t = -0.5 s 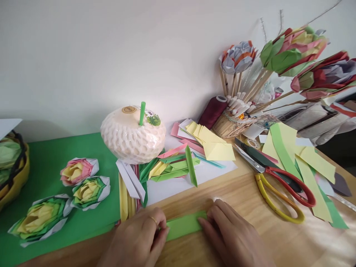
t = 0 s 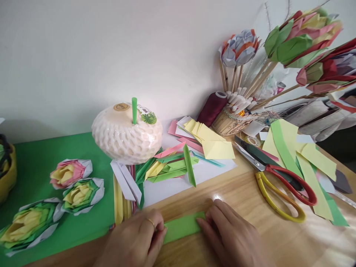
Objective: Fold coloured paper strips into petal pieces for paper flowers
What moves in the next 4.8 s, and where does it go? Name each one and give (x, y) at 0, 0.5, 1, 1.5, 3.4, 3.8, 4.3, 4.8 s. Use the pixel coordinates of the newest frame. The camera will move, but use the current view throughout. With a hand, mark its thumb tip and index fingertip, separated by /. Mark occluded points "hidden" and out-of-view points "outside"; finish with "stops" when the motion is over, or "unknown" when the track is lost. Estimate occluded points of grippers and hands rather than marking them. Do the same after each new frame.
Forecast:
light green paper strip: (182, 227) (183, 227) (186, 225) (184, 224) (177, 232) (176, 224) (166, 225) (171, 232)
left hand: (153, 222)/(156, 234) (153, 220)/(157, 235) (163, 226)/(178, 224) (172, 237)/(182, 224) unknown
right hand: (202, 216)/(210, 228) (202, 216)/(212, 227) (203, 218)/(212, 227) (206, 263)/(187, 236) (194, 235)/(195, 230) (187, 236)/(186, 225) (179, 235)/(171, 230) (181, 260)/(176, 266)

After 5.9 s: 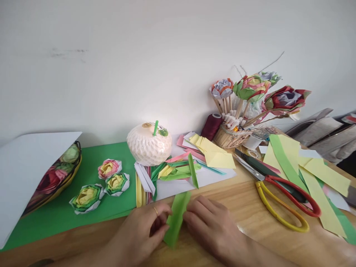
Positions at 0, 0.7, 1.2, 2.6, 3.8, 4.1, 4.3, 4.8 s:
light green paper strip: (177, 219) (183, 199) (186, 197) (183, 196) stops
narrow folded green paper petal: (193, 171) (195, 170) (202, 175) (206, 176) stops
left hand: (164, 221)/(173, 220) (167, 213)/(168, 218) (177, 218)/(180, 217) (166, 210)/(168, 216) (171, 214)/(166, 220) (172, 214)/(167, 220) (171, 215)/(168, 219) (170, 216)/(172, 212)
right hand: (190, 220)/(184, 224) (186, 211)/(188, 220) (185, 213)/(187, 221) (185, 207)/(183, 214) (184, 204)/(184, 214) (184, 203)/(183, 214) (183, 203)/(183, 214) (183, 204)/(182, 212)

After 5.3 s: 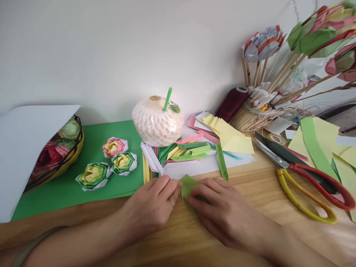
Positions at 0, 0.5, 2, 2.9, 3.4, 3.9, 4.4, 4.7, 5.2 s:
light green paper strip: (191, 190) (203, 209) (203, 214) (206, 191) (200, 182) (199, 182) stops
left hand: (177, 193)/(180, 186) (181, 201)/(186, 191) (178, 203)/(187, 192) (177, 205)/(192, 196) (184, 211)/(193, 198) (189, 212)/(194, 202) (188, 211)/(194, 201) (190, 208)/(198, 196) (188, 208)/(196, 197)
right hand: (199, 210)/(191, 207) (199, 188)/(197, 187) (199, 195)/(194, 196) (220, 202)/(215, 214) (206, 199)/(205, 204) (205, 192)/(206, 201) (207, 191)/(208, 201) (205, 191)/(208, 200) (207, 190)/(206, 197)

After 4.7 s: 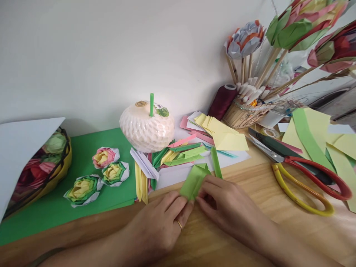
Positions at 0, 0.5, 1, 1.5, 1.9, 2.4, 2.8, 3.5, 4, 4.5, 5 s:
light green paper strip: (194, 182) (193, 183) (189, 192) (204, 213) (203, 215) (203, 216) (204, 216) (197, 204) (194, 199) (193, 197) (192, 194)
left hand: (185, 215)/(193, 200) (183, 215)/(192, 201) (179, 209)/(184, 200) (177, 213)/(189, 201) (182, 206)/(187, 199) (176, 212)/(188, 200) (176, 212)/(188, 200) (175, 219)/(181, 206) (181, 213)/(184, 212) (178, 205)/(180, 213) (180, 203)/(181, 212)
right hand: (201, 194)/(204, 203) (203, 193)/(202, 200) (197, 220)/(190, 216) (198, 188)/(196, 189) (197, 193)/(192, 196) (199, 197)/(194, 198) (200, 198)/(197, 200) (227, 181)/(214, 183) (218, 199)/(209, 198) (212, 201)/(208, 205) (209, 196)/(213, 205)

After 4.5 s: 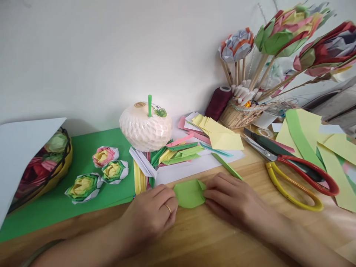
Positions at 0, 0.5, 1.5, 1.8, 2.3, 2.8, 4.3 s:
light green paper strip: (189, 194) (189, 191) (189, 190) (189, 190) (189, 190) (190, 190) (184, 214)
left hand: (175, 201)/(177, 209) (176, 199)/(178, 208) (175, 192)/(176, 204) (174, 192)/(175, 204) (174, 191)/(173, 201) (191, 198)/(183, 208) (178, 206)/(185, 208)
right hand: (208, 197)/(204, 201) (205, 193)/(208, 201) (206, 191)/(207, 199) (207, 192)/(205, 197) (215, 198)/(203, 198) (213, 201)/(202, 201) (197, 204)/(191, 203)

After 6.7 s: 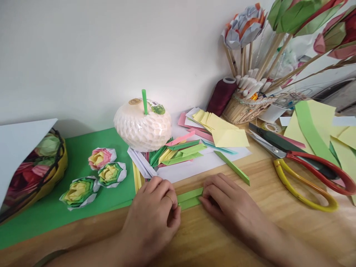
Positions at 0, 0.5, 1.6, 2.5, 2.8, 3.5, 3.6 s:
light green paper strip: (190, 200) (192, 199) (190, 201) (190, 202) (190, 203) (181, 203) (177, 204)
left hand: (173, 201)/(175, 209) (172, 205)/(186, 203) (178, 201)/(180, 210) (178, 199)/(181, 201) (178, 200)/(181, 205) stops
right hand: (204, 193)/(206, 204) (207, 197)/(201, 196) (203, 193)/(206, 202) (203, 193)/(205, 198) (202, 196)/(200, 199) (184, 201)/(179, 200) (181, 204)/(178, 206)

